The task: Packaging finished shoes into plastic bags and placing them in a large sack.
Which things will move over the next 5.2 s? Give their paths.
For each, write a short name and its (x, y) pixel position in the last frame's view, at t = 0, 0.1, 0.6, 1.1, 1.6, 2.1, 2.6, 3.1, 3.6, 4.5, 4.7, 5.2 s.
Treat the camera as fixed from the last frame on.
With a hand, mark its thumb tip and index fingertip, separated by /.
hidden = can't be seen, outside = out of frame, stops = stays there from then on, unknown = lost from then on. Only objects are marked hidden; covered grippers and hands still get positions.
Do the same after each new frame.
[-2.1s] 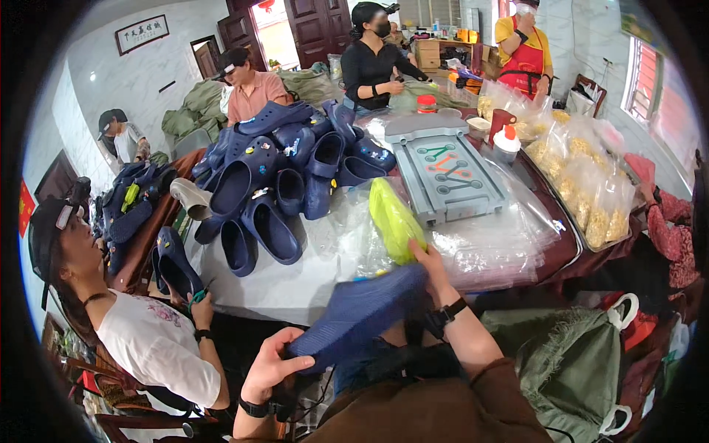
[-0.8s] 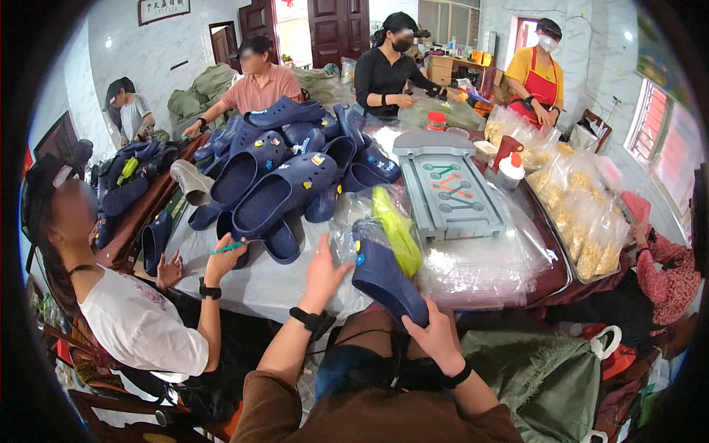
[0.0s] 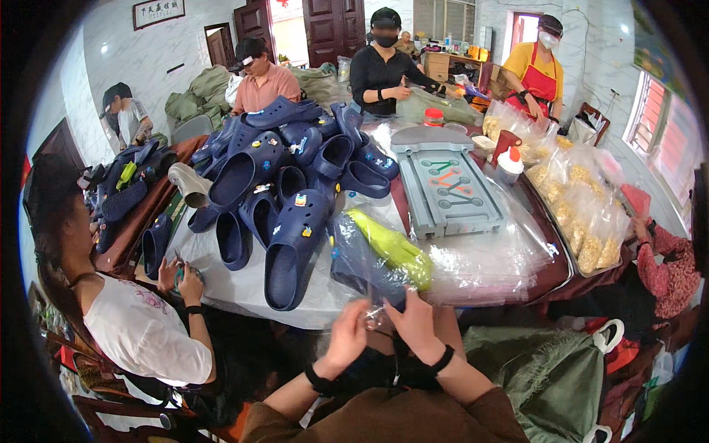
navy clog with round charms: (363, 261) (354, 259) (348, 257) (347, 252) (372, 272) (472, 332) (575, 392) (520, 394) hidden hidden hidden hidden
lime green clog: (391, 248) (385, 247) (377, 244) (369, 238) (396, 256) (486, 301) (560, 419) (511, 417) hidden hidden hidden hidden
clear plastic bag: (377, 261) (371, 258) (361, 253) (357, 249) (379, 271) (467, 333) (573, 402) (516, 402) hidden hidden hidden hidden
navy clog with rainbow charm: (295, 246) (295, 246) (295, 246) (285, 270) (305, 161) (310, 193) stops
left hand: (361, 318)/(366, 305) (364, 315)/(369, 302) (314, 304)/(312, 281) (300, 303)/(311, 287) (302, 193)/(310, 173) (376, 236)/(383, 221) (403, 285)/(409, 258) (399, 300)/(405, 276) (393, 304)/(400, 280) (412, 268)/(406, 243) (419, 246)/(409, 215) (450, 295)/(458, 273)
right hand: (385, 301)/(400, 288) (373, 298)/(390, 287) (390, 283)/(410, 249) (369, 303)/(388, 247) (403, 309)/(418, 270) (534, 362)/(523, 321) (605, 409)/(601, 406) (533, 392)/(524, 395) (486, 389)/(489, 387) (508, 178)/(518, 169) (468, 252)/(477, 228) (478, 255)/(477, 254)

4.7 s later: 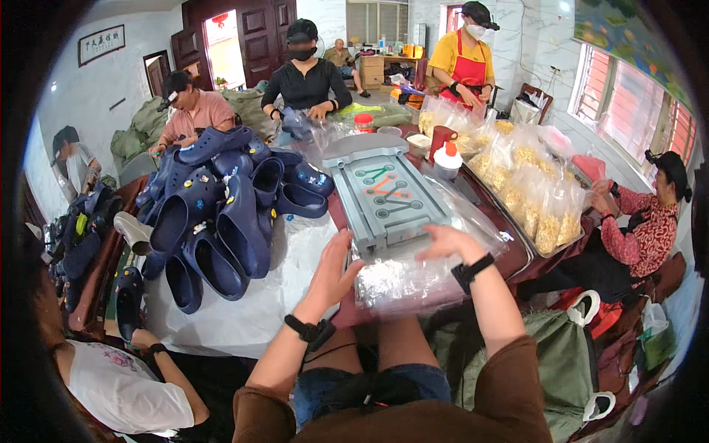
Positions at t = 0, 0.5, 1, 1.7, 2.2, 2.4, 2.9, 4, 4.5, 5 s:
navy clog with rainbow charm: (243, 227) (243, 227) (243, 227) (243, 227) (243, 227) (243, 227) (260, 229) (406, 323) (395, 327) (366, 320)
clear plastic bag: hidden (431, 260) (440, 255) (310, 269) (308, 262) (310, 256) (312, 265) (295, 272) stops
left hand: (361, 261)/(345, 232) (407, 302)/(411, 279) (408, 301)/(411, 279) (334, 342)/(323, 315) (348, 335)/(327, 301) (347, 335)/(328, 302) (345, 338)/(328, 305) (331, 310)/(321, 286) (316, 306)/(318, 289) (329, 313)/(330, 287)
right hand: (417, 257)/(423, 229) (428, 258)/(427, 256) (503, 244)/(499, 240) (319, 332)/(307, 314) (327, 287)/(331, 271) (271, 277)/(295, 247) (290, 251)/(296, 247) (475, 329)/(470, 312) (472, 335)/(465, 318) (422, 346)/(426, 319)

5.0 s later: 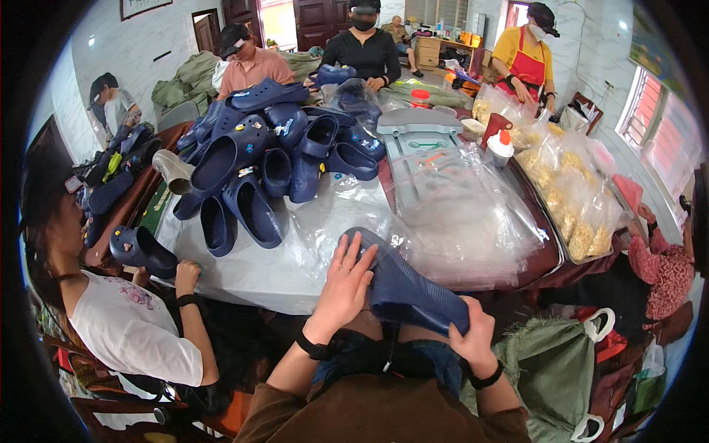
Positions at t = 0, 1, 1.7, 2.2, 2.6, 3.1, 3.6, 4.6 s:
navy clog with rainbow charm: (404, 286) (380, 219) (371, 225) (371, 223) (377, 218) (339, 203) (337, 224) (364, 233)
clear plastic bag: (338, 227) (355, 227) (343, 231) (339, 232) (352, 223) (324, 219) (322, 223) (350, 225)
navy clog with white charm: (254, 209) (254, 209) (254, 209) (252, 219) (286, 213) (375, 216) (385, 225) (439, 237)
left hand: (368, 274)/(374, 248) (340, 293)/(324, 269) (292, 253)/(268, 233) (279, 255)/(270, 255) (312, 296)/(298, 291) (379, 305)/(370, 295) (377, 312)/(371, 303) (385, 293)/(371, 262)
right hand: (450, 323)/(460, 296) (393, 265)/(413, 258) (387, 265)/(414, 256) (386, 269)/(413, 261) (384, 264)/(409, 260) (386, 273)/(405, 260) (363, 296)/(366, 275) (458, 292)/(452, 272)

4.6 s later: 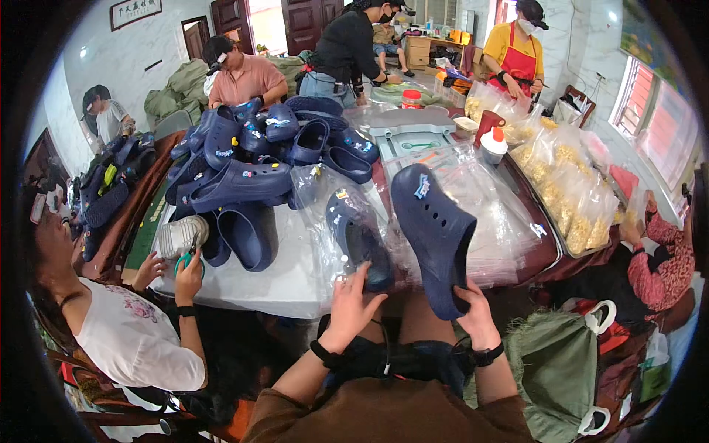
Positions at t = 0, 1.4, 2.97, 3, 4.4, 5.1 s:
navy clog with rainbow charm: (358, 238) (338, 234) (318, 233) (319, 233) (315, 213) (312, 209)
clear plastic bag: (343, 230) (329, 226) (322, 227) (323, 227) (331, 216) (326, 228)
navy clog with white charm: (433, 238) (428, 272) (409, 324) (411, 321) (357, 289) (325, 258)
left hand: (383, 297)/(367, 267) (358, 288)/(344, 283) (336, 295)/(292, 256) (336, 293)/(295, 254) (332, 267)/(329, 245) (285, 295)/(286, 267)
right hand: (456, 292)/(449, 272) (468, 315)/(467, 295) (456, 338)/(440, 334) (456, 337)/(439, 331) (368, 327)/(364, 314) (360, 273)/(374, 261)

